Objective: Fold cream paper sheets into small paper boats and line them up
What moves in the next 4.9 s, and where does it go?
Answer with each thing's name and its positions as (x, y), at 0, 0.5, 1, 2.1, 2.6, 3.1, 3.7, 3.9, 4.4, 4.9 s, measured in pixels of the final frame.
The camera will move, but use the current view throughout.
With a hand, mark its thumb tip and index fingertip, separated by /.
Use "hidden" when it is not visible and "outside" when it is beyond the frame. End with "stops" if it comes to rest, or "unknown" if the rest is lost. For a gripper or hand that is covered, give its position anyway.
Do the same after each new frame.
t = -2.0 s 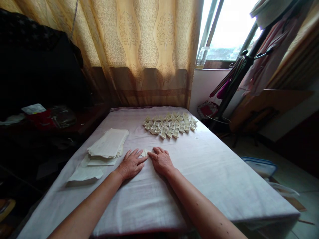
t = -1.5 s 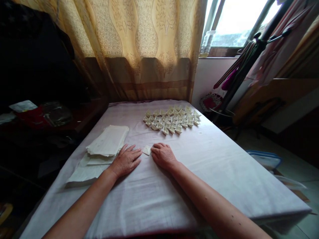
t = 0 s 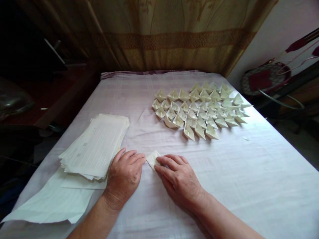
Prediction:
left hand: (139, 162)/(147, 160) (151, 168)/(157, 160) (156, 168)/(157, 165) (148, 159)/(148, 160) (150, 156)/(147, 159) (150, 156)/(147, 160) (148, 158)/(157, 153) (147, 158)/(157, 152) (149, 157)/(156, 152) (144, 156)/(153, 153)
right hand: (160, 170)/(153, 168) (164, 166)/(156, 162) (161, 166)/(157, 164) (163, 158)/(163, 161) (161, 156)/(164, 161) (161, 156)/(165, 161) (161, 156)/(160, 158) (160, 155)/(161, 158) (162, 156)/(161, 157) (164, 156)/(164, 159)

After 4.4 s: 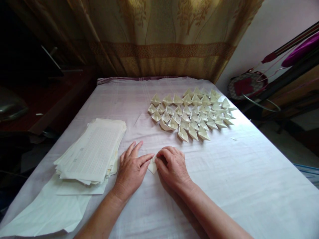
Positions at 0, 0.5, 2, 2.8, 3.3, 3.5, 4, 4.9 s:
small folded cream paper boat: (153, 165) (152, 163) (162, 153) (158, 165) (159, 161) stops
left hand: (147, 160)/(153, 155) (142, 159)/(150, 156) (156, 151)/(156, 152) (151, 168)/(151, 170) (152, 162)/(151, 165) (153, 160)/(151, 163) (153, 160)/(150, 162) (154, 160)/(152, 161)
right hand: (159, 158)/(158, 160) (161, 159)/(161, 161) (162, 159)/(163, 152) (163, 171)/(159, 168) (165, 162)/(166, 168) (165, 161)/(167, 168) (164, 161)/(166, 164) (159, 161)/(165, 164)

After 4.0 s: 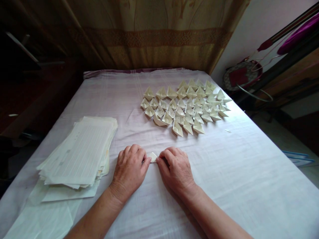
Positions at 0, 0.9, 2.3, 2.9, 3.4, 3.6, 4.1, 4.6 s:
left hand: (147, 158)/(144, 160) (148, 157)/(145, 158) (142, 157)/(146, 157) (148, 162)/(151, 155) (149, 161)/(152, 158) (150, 162)/(153, 160) (151, 163)/(154, 162) (153, 165)/(155, 160)
right hand: (158, 157)/(160, 161) (153, 158)/(159, 160) (153, 149)/(158, 154) (159, 159)/(157, 159) (161, 160)/(158, 158) stops

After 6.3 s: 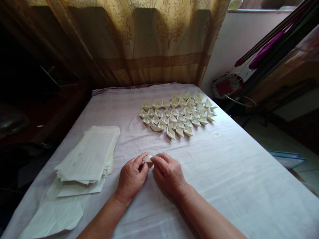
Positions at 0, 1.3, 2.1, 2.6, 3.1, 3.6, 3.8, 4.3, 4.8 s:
small folded cream paper boat: (149, 159) (149, 160) (148, 161) (149, 161) (149, 162) (151, 162) (151, 162) (152, 168) (152, 164)
left hand: (144, 163)/(148, 154) (143, 165)/(148, 162) (148, 165)/(147, 161) (148, 167)/(146, 158) (151, 166)/(147, 159) (151, 166)/(151, 165) (152, 166)/(152, 166) (151, 163)/(148, 173) (155, 166)/(152, 168)
right hand: (159, 164)/(150, 161) (157, 164)/(148, 160) (156, 163)/(149, 159) (155, 161)/(151, 163) (154, 162)/(152, 165) (156, 159)/(155, 164) (156, 159)/(152, 160) (156, 160)/(155, 167) (157, 159)/(153, 163)

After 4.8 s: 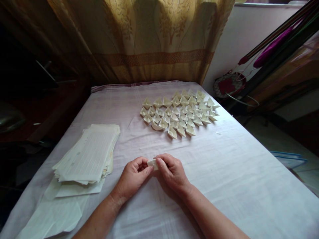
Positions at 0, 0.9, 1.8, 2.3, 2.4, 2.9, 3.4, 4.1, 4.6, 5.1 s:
small folded cream paper boat: (153, 164) (151, 160) (152, 163) (152, 171) (153, 171) (152, 168) (151, 167) (153, 158) (150, 161) (151, 161)
left hand: (156, 167)/(153, 168) (154, 162)/(149, 169) (155, 165)/(153, 165) (154, 165)/(151, 169) (154, 166)/(152, 169) (150, 164)/(151, 167) (150, 162)/(149, 165) (143, 158)/(142, 160) (142, 160)/(143, 162) (146, 166)/(151, 161)
right hand: (158, 159)/(154, 163) (156, 162)/(157, 170) (157, 164)/(162, 174) (155, 165)/(155, 172) (155, 165)/(155, 172) (155, 164)/(154, 170) (155, 162)/(153, 168) (164, 155)/(162, 161) (156, 164)/(153, 159) (154, 165)/(152, 163)

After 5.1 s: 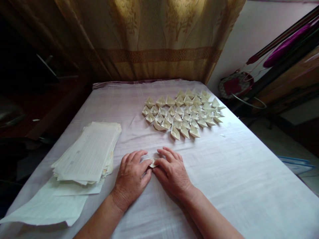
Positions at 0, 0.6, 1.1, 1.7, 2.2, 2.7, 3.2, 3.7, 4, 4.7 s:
small folded cream paper boat: (153, 163) (152, 158) (152, 157) (150, 158) (149, 157) (151, 157) (152, 157) (151, 156) (150, 156) (149, 153)
left hand: (147, 168)/(153, 162) (149, 158)/(147, 161) (148, 156)/(147, 156) (144, 156)/(147, 155) (144, 156)/(144, 156) (145, 157)/(144, 155) (141, 160)/(148, 155) (147, 157)/(147, 157) (149, 158)/(149, 158) (146, 157)/(149, 153)
right hand: (155, 167)/(154, 164) (155, 158)/(157, 162) (157, 155)/(156, 156) (154, 155)/(156, 157) (154, 155)/(156, 157) (161, 155)/(158, 156) (157, 158)/(158, 156) (161, 159)/(155, 156) (159, 160)/(153, 159) (158, 162)/(150, 157)

